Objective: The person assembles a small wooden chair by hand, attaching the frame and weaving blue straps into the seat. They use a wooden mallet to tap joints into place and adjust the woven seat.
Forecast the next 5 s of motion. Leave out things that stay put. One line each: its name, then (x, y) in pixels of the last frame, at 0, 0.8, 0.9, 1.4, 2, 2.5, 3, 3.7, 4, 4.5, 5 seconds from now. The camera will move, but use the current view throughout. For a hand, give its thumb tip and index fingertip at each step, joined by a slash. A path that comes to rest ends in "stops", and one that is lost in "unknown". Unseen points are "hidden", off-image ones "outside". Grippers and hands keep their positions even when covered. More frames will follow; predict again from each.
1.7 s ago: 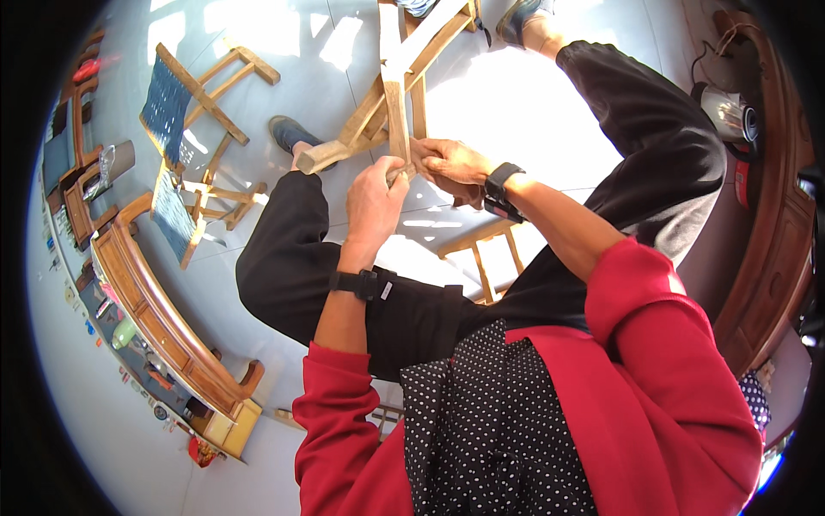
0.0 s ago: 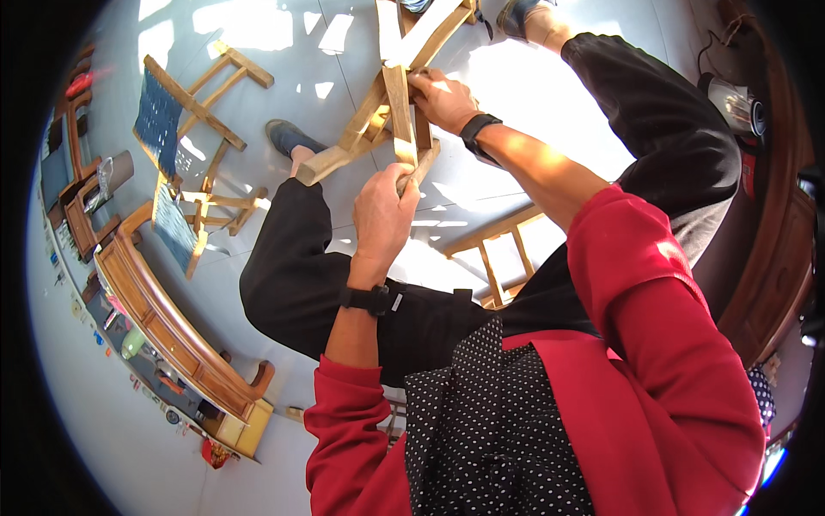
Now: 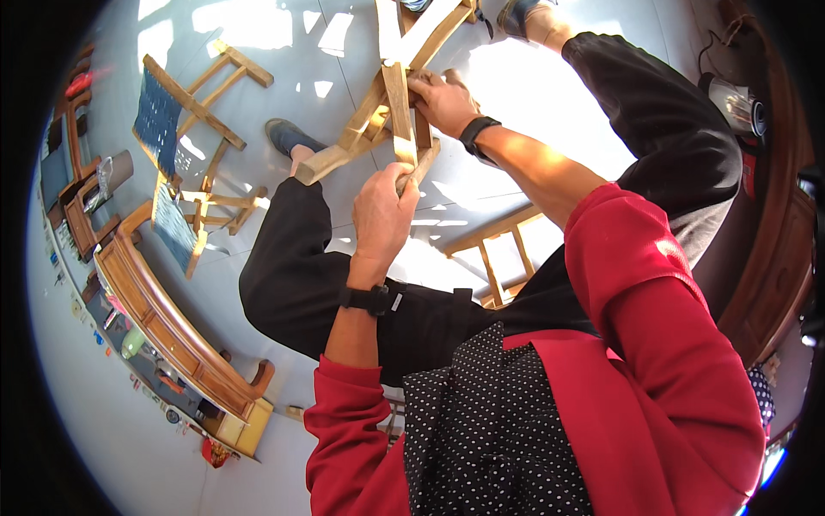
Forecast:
wooden folding stool with blue woven seat: (397, 63) (396, 67) (394, 67) (395, 67) (391, 67) (392, 64) (398, 57) (406, 56) (409, 56) (405, 44) (405, 51)
brown cloth: (420, 90) (453, 140) (435, 146) (442, 159) (449, 184) (454, 211) (457, 206) (506, 188) (515, 182) (427, 84) (422, 115)
left hand: (409, 184)/(406, 172) (405, 181)/(402, 170) (405, 182)/(402, 170) (406, 180)/(403, 168) (399, 179)/(397, 167) (400, 178)/(398, 168) (405, 159)/(397, 150) (411, 183)/(386, 152) (407, 191)/(387, 165) (438, 175)/(411, 146) (437, 183)/(411, 159)
right hand: (421, 105)/(412, 96) (447, 133)/(440, 134) (424, 135)/(416, 132) (414, 144)/(409, 147) (433, 153)/(425, 144) (443, 197)/(451, 199) (450, 189)/(452, 181) (497, 181)/(500, 165) (509, 171)/(515, 153) (424, 78)/(423, 56) (427, 130)/(411, 102)

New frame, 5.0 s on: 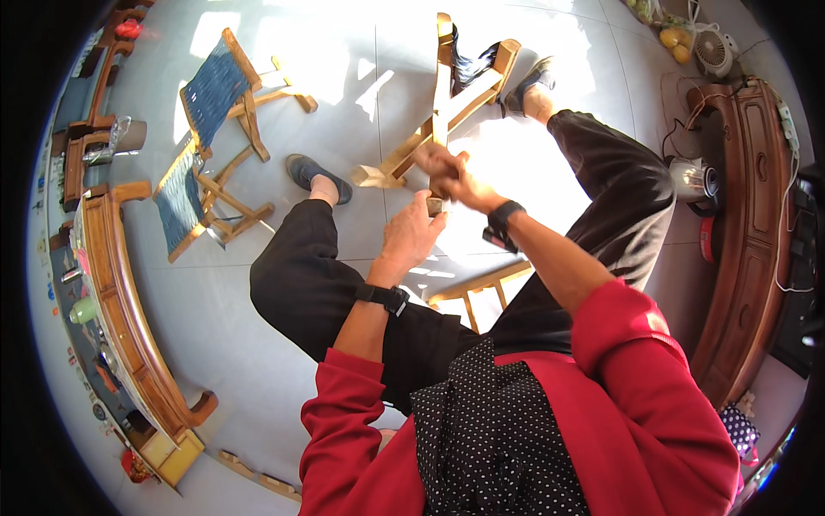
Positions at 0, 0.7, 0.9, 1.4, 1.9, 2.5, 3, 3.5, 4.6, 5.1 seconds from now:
brown cloth: (438, 168) (436, 158) (450, 195) (443, 95) (443, 80) (444, 58) (444, 111) (452, 98) (478, 77) (478, 74)
right hand: (440, 180)/(432, 156) (446, 170)/(432, 152) (455, 195)/(438, 184) (443, 92)/(439, 72) (446, 82)/(441, 69) (442, 61)/(443, 50) (453, 111)/(445, 92) (456, 109)/(453, 87) (484, 86)/(482, 64) (486, 85)/(482, 62)

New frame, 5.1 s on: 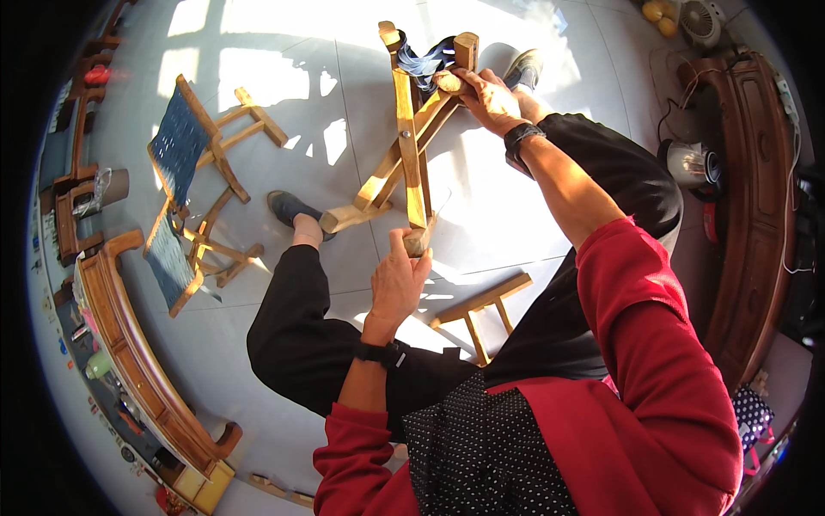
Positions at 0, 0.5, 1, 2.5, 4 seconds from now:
brown cloth: (451, 85) (449, 88) (433, 142) (445, 117) (474, 184)
left hand: (428, 253)/(409, 237) (428, 252)/(408, 235) (425, 249)/(406, 233) (456, 245)/(427, 231) (445, 230)/(400, 207)
right hand: (462, 96)/(454, 70) (453, 104)/(450, 73) (451, 149)/(431, 123) (447, 128)/(438, 90) (461, 163)/(456, 135)

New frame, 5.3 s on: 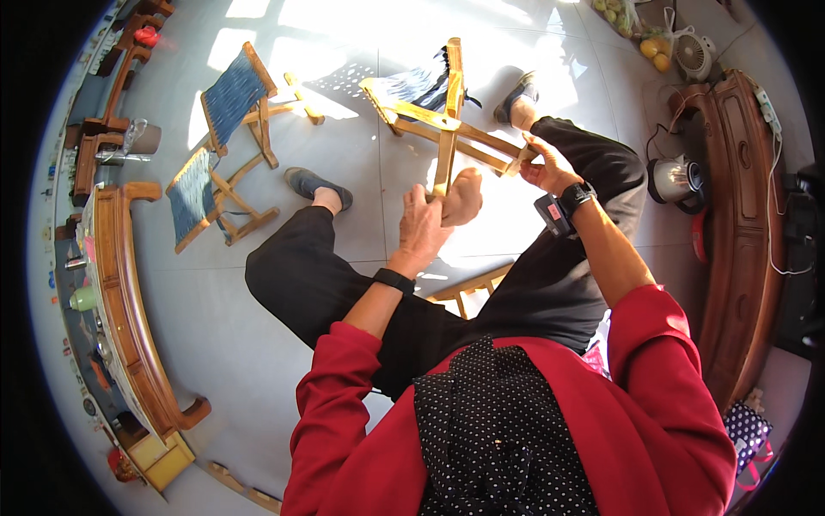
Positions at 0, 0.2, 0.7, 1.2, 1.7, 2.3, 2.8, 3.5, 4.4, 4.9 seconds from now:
wooden folding stool with blue woven seat: (449, 124) (449, 124) (435, 131) (435, 135) stops
brown cloth: (462, 197) (464, 201) (464, 221) (415, 167) (449, 166) (455, 183) (439, 166) (441, 174) (436, 162) (458, 195)
left hand: (444, 223)/(436, 205) (450, 229)/(443, 207) (462, 242)/(451, 215) (403, 193)/(400, 153) (436, 174)/(445, 161) (429, 199)/(451, 169) (418, 172)/(433, 149) (427, 191)/(438, 164) (424, 181)/(430, 149) (437, 219)/(451, 195)
right hand: (527, 131)/(524, 146) (521, 133)/(521, 145) (510, 113)/(514, 119) (455, 200)/(449, 216) (450, 206)/(440, 216) (451, 208)/(442, 219) (451, 214)/(441, 226) (457, 209)/(446, 220) (457, 209)/(445, 220) (465, 204)/(445, 215)

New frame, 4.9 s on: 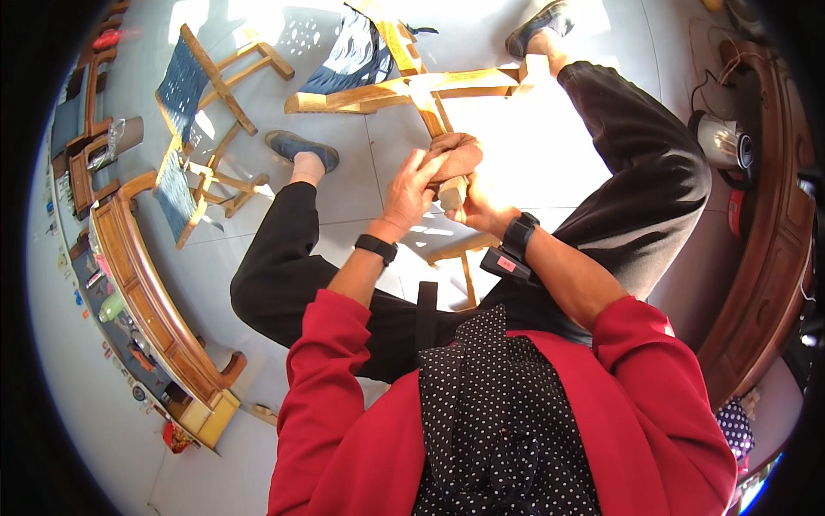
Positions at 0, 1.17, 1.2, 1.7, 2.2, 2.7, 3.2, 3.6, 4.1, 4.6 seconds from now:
brown cloth: (455, 155) (458, 156) (459, 156) (458, 161) (453, 160) (452, 160) (445, 155) (432, 133) (434, 135) (423, 123)
left hand: (432, 185)/(446, 157) (441, 167)/(451, 151) (440, 161)/(447, 145) (444, 168)/(445, 156) (444, 169)/(443, 154) (438, 165)/(441, 148) (432, 162)/(432, 143) (425, 146)/(420, 131) (426, 147)/(421, 133) (417, 135)/(414, 118)
right hand: (466, 160)/(443, 176) (459, 163)/(439, 181) (460, 164)/(439, 181) (454, 168)/(434, 181) (451, 167)/(432, 178) (453, 161)/(434, 173) stops

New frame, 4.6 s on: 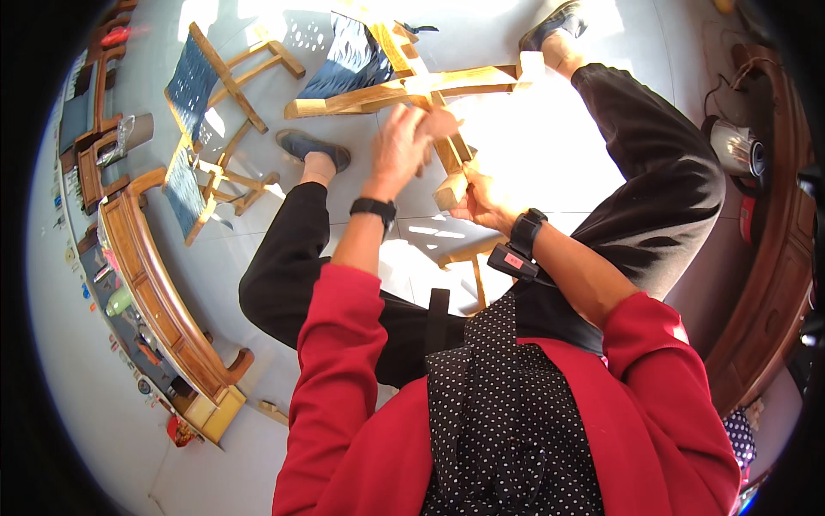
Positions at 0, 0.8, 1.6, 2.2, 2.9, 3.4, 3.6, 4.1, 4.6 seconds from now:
brown cloth: (436, 125) (430, 107) (464, 163) (461, 157) (456, 141) (453, 139) (443, 130) stops
left hand: (430, 136)/(427, 120) (421, 122)/(420, 102) (445, 167)/(447, 153) (449, 167)/(447, 149) (448, 151)/(442, 138) (445, 144)/(439, 126) stops

